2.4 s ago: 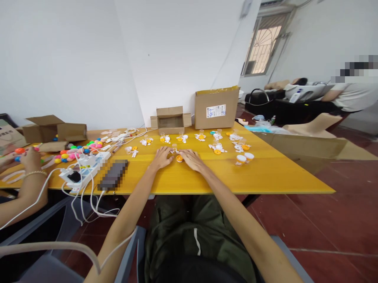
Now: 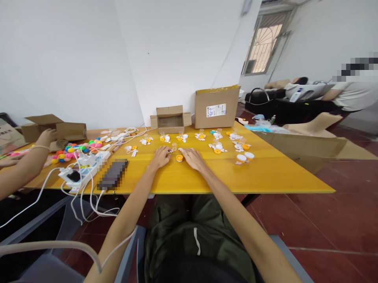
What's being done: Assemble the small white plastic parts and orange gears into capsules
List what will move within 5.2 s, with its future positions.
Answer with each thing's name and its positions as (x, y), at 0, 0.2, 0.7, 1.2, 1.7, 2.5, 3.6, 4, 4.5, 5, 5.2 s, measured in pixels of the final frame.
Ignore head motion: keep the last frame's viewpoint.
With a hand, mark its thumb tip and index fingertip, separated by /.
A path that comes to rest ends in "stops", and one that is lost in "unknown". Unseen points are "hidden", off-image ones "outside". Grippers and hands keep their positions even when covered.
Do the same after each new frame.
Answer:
left hand: (168, 155)/(172, 153) (169, 155)/(172, 153) (168, 155)/(171, 152) (168, 155)/(172, 151) (166, 154)/(169, 153) (173, 150)/(176, 150) (174, 151)/(174, 149) (175, 151)/(173, 149) (179, 155)/(177, 152) stops
right hand: (180, 151)/(177, 154) (180, 151)/(177, 154) (181, 150)/(179, 154) (181, 150)/(180, 155) (181, 151)/(179, 155) (183, 155)/(178, 153) (177, 161)/(176, 155) (180, 158)/(178, 155) (179, 155)/(178, 156) stops

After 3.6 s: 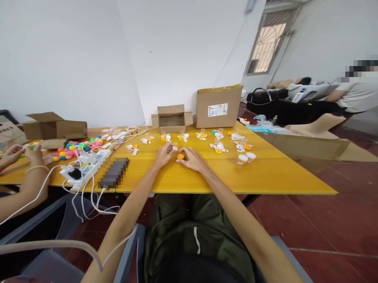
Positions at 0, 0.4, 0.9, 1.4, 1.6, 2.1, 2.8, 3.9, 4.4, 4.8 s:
left hand: (175, 150)/(175, 148) (176, 150)/(174, 148) (180, 154)/(178, 152) stops
right hand: (178, 161)/(177, 155) (180, 157)/(179, 154) stops

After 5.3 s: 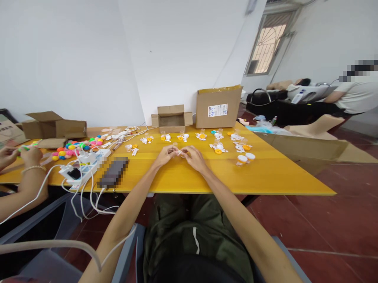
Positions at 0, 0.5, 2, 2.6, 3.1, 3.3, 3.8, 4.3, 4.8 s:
small white plastic part: (179, 153) (179, 152) (184, 147) (184, 147) (184, 147) (183, 148) (182, 150) stops
left hand: (181, 152)/(178, 153) (180, 151)/(178, 152) (172, 148)/(173, 148) (171, 154)/(175, 154) (178, 150)/(178, 150) (179, 150)/(179, 148) (179, 152)/(183, 148) (180, 152)/(184, 149) (182, 152)/(182, 151)

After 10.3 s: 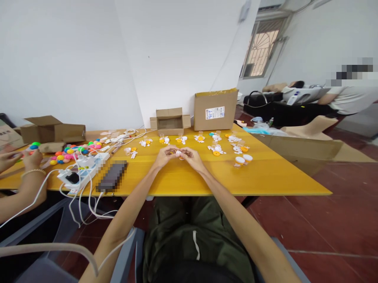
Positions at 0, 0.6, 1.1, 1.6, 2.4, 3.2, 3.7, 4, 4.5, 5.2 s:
orange gear: (182, 157) (182, 156) (180, 157) (179, 156) (177, 155) (174, 150) (174, 151) (174, 152) (174, 152) (173, 155)
small white plastic part: (178, 153) (190, 150) (188, 154) (186, 155) hidden hidden hidden hidden hidden hidden
left hand: (180, 155)/(178, 150) (184, 160)/(184, 156) (181, 160)/(181, 157) (181, 159)/(181, 157) (179, 158)/(180, 154) (176, 153)/(175, 148) (177, 155)/(176, 151) stops
right hand: (178, 153)/(177, 152) (185, 151)/(183, 148) (186, 156)/(180, 154) (184, 156)/(179, 155) (184, 153)/(180, 152) (173, 150)/(175, 150) (174, 152)/(175, 152) (174, 151)/(175, 153) (174, 152)/(176, 153) (172, 154)/(174, 157)

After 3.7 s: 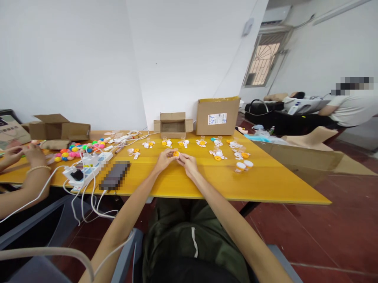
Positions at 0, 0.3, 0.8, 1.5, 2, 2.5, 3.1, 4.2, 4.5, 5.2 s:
left hand: (179, 158)/(178, 153) (180, 158)/(177, 154) (180, 158)/(179, 154) (178, 160)/(178, 156) (177, 163)/(179, 161) (177, 163)/(179, 156) stops
right hand: (176, 154)/(177, 155) (177, 154)/(177, 155) (176, 154)/(178, 156) (175, 156)/(176, 160) (179, 161)/(175, 161) (179, 162)/(172, 162) (177, 161)/(174, 162) (178, 161)/(175, 162) (179, 156)/(178, 158) (180, 155)/(182, 158)

